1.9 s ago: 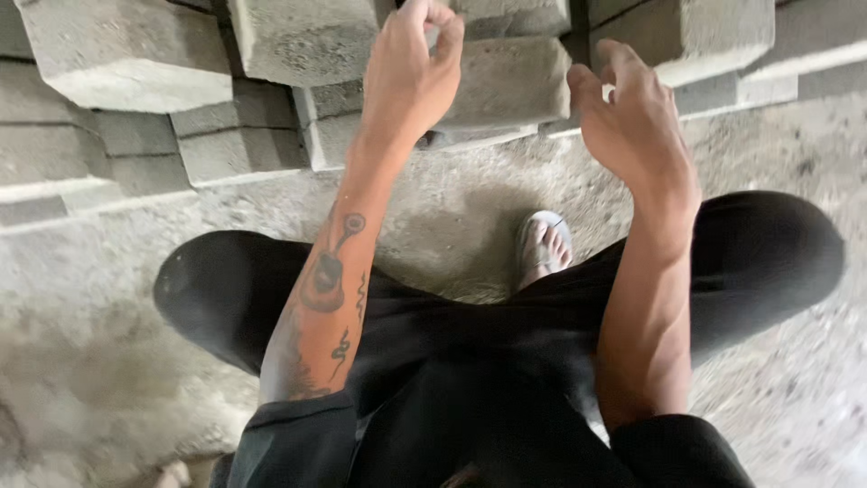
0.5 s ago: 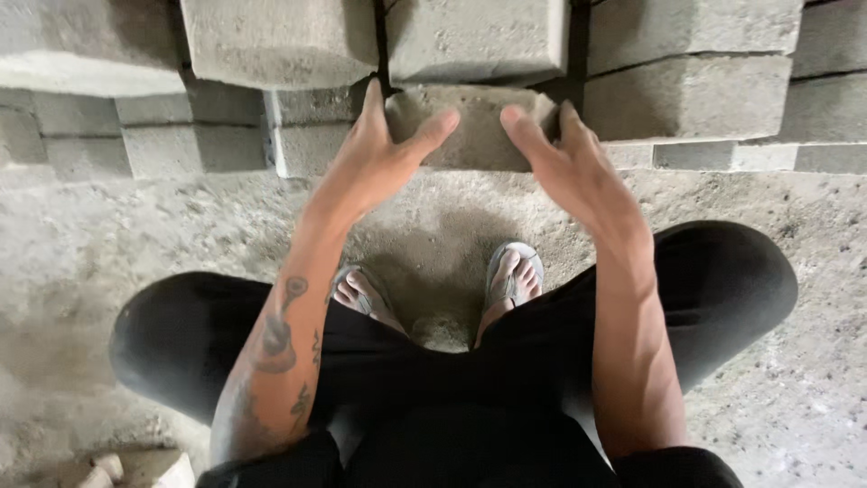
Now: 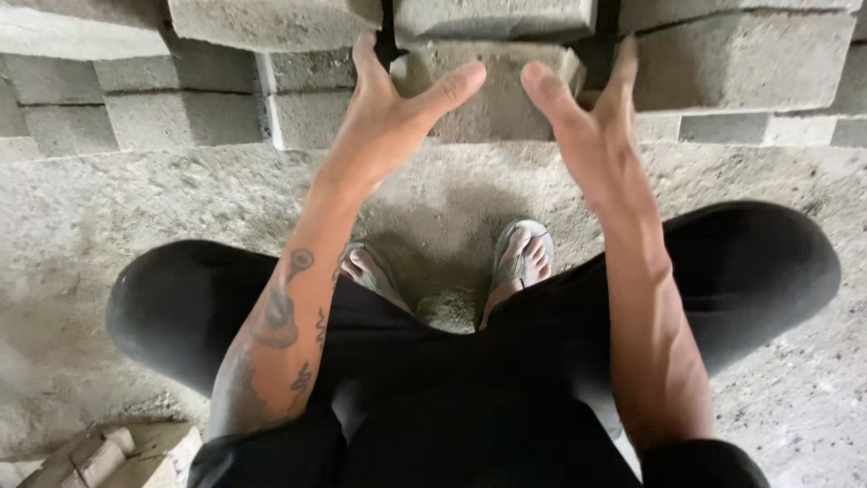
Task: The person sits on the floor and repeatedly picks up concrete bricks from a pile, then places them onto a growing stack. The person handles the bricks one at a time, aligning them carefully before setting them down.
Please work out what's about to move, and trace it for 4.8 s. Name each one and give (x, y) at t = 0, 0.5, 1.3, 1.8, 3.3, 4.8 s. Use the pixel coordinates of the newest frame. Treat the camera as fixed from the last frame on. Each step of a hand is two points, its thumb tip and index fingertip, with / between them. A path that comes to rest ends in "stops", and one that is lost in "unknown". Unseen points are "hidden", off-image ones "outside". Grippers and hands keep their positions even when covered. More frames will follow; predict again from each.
gray hexagonal concrete brick: (485, 92) (497, 80) (496, 72) (495, 74) (504, 68) (491, 70)
left hand: (481, 78)/(362, 35) (486, 73)/(400, 61) (472, 56)/(384, 28) (460, 54)/(392, 24) (461, 44)/(395, 13) (367, 12)/(398, 87)
right hand: (532, 67)/(637, 38) (553, 61)/(614, 19) (552, 48)/(626, 24) (544, 54)/(628, 9) (546, 47)/(626, 11) (568, 33)/(606, 14)

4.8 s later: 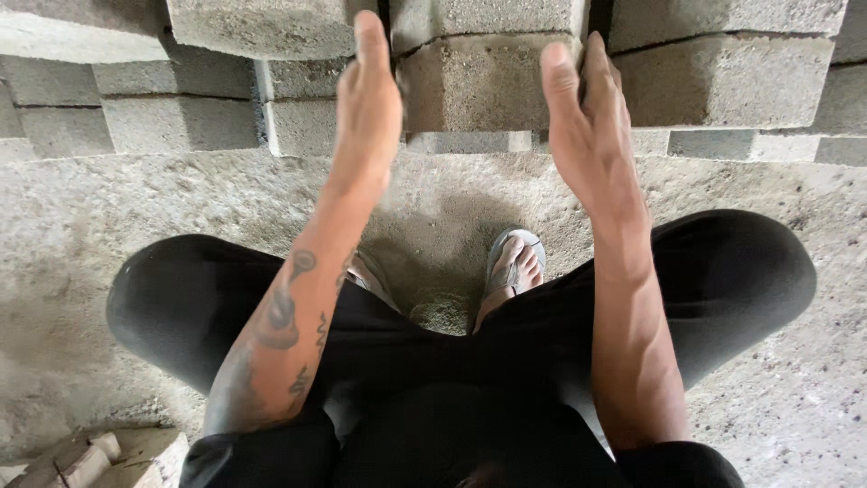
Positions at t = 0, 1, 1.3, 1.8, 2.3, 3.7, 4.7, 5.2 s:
left hand: (364, 25)/(394, 98) (418, 65)/(417, 109) (420, 66)/(430, 95) (430, 14)/(393, 14) (379, 8)/(404, 26) outside outside outside
right hand: (559, 51)/(597, 32) (562, 46)/(600, 16) (561, 44)/(604, 20) (583, 3)/outside outside outside outside outside

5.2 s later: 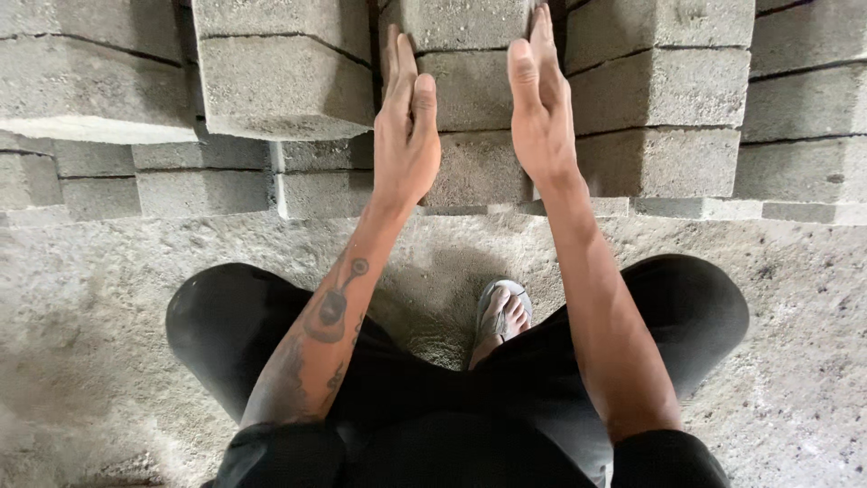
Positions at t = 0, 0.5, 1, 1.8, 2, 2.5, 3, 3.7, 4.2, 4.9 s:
left hand: (426, 82)/(400, 35) (440, 122)/(412, 77) (417, 126)/(415, 88) (428, 132)/(418, 99) (370, 162)/(380, 160) (156, 344)/(185, 318) outside outside outside (116, 486)/(120, 467)
right hand: (521, 50)/(544, 7) (508, 95)/(548, 71) (516, 122)/(543, 88) (522, 126)/(513, 81) (466, 148)/(439, 123) (230, 299)/(236, 259) outside outside outside outside/(177, 471)

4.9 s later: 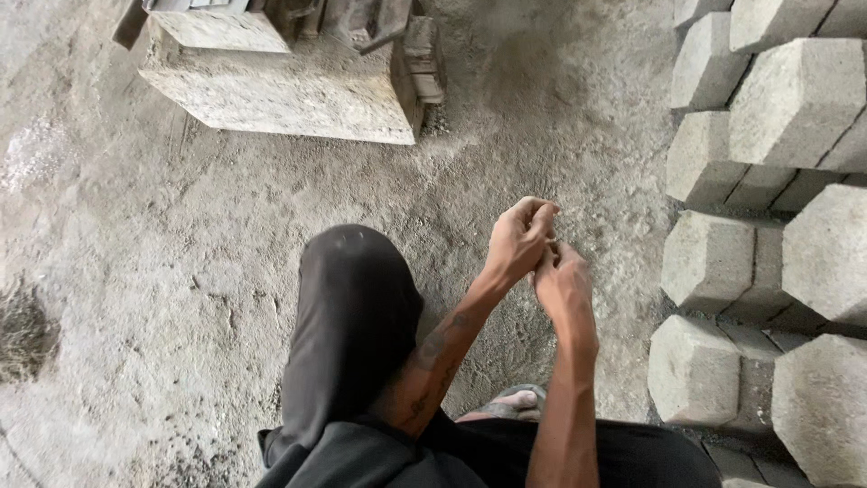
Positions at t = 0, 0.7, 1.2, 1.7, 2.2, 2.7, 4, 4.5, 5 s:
gray hexagonal concrete brick: (783, 103) (783, 103) (783, 103) (783, 103) (783, 103) (783, 103) (818, 103) (818, 98) (802, 100)
left hand: (548, 211)/(557, 211) (616, 215)/(624, 223) (663, 216)/(659, 228) (744, 166)/(737, 181) (774, 116)/(764, 139) (744, 79)/(730, 96) outside/(840, 45) outside/(848, 32) (866, 32)/(838, 21)
right hand: (544, 255)/(543, 252) (608, 253)/(601, 245) (646, 239)/(651, 244) (704, 181)/(709, 206) (735, 125)/(708, 157) (733, 92)/(708, 133) (826, 108)/(811, 176) (842, 87)/(845, 171) (817, 95)/(845, 174)

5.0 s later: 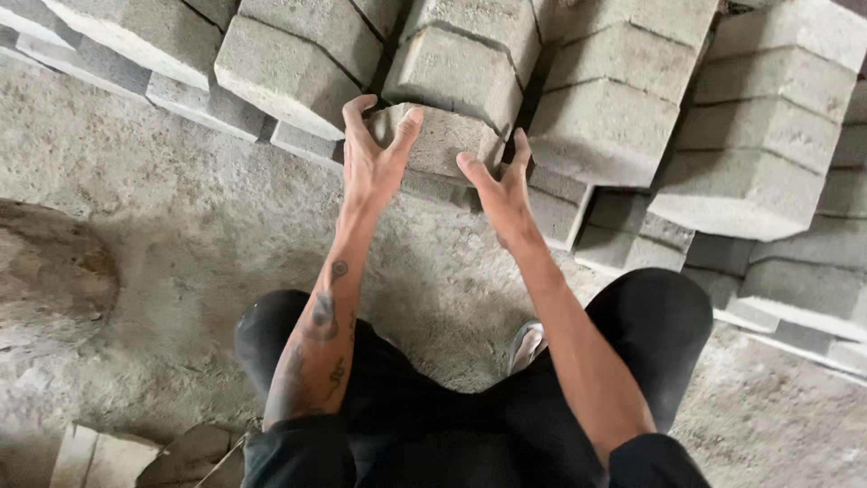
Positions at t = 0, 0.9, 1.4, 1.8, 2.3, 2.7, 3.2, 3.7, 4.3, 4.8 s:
gray hexagonal concrete brick: (438, 144) (664, 263) (721, 248) (716, 240) (711, 245) stops
left hand: (420, 111)/(375, 100) (684, 256)/(634, 236) (743, 244)/(692, 231) (741, 240)/(689, 223) (700, 261)/(676, 236) (745, 274)/(708, 254) (783, 293)/(725, 268) (804, 289)/(753, 267) (824, 280)/(781, 264) (764, 235)/(683, 199)
right hand: (456, 154)/(521, 135) (728, 280)/(755, 273) (798, 268)/(815, 259) (802, 259)/(801, 252) (778, 274)/(765, 280) (769, 318)/(809, 314) (818, 322)/(855, 297) (827, 328)/(852, 310) (796, 335)/(821, 323) (819, 273)/(839, 277)

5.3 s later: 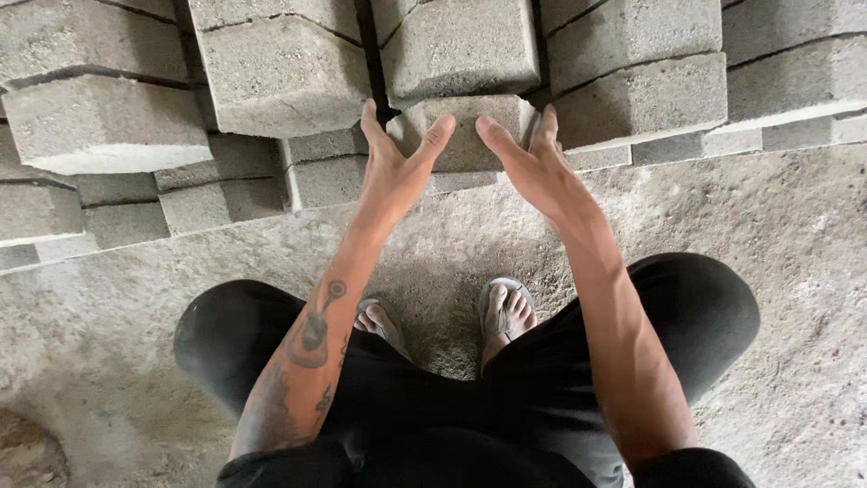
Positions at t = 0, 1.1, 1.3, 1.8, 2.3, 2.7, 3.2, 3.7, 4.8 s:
gray hexagonal concrete brick: (461, 133) (466, 112) (464, 111) (467, 112) (467, 109) (469, 109) (470, 102) (470, 116) (469, 111)
left hand: (449, 116)/(367, 103) (448, 103)/(381, 95) (448, 104)/(376, 90) (445, 102)/(393, 83) (447, 102)/(389, 89) (448, 101)/(395, 86) (413, 98)/(378, 90) (449, 111)/(390, 87) (433, 82)/(378, 74)
right hand: (476, 119)/(547, 116) (503, 98)/(535, 106) (503, 99)/(539, 101) (501, 99)/(539, 102) (497, 122)/(535, 96) (506, 124)/(537, 106) (515, 113)/(522, 112) (512, 111)/(544, 98) (504, 64)/(531, 41)

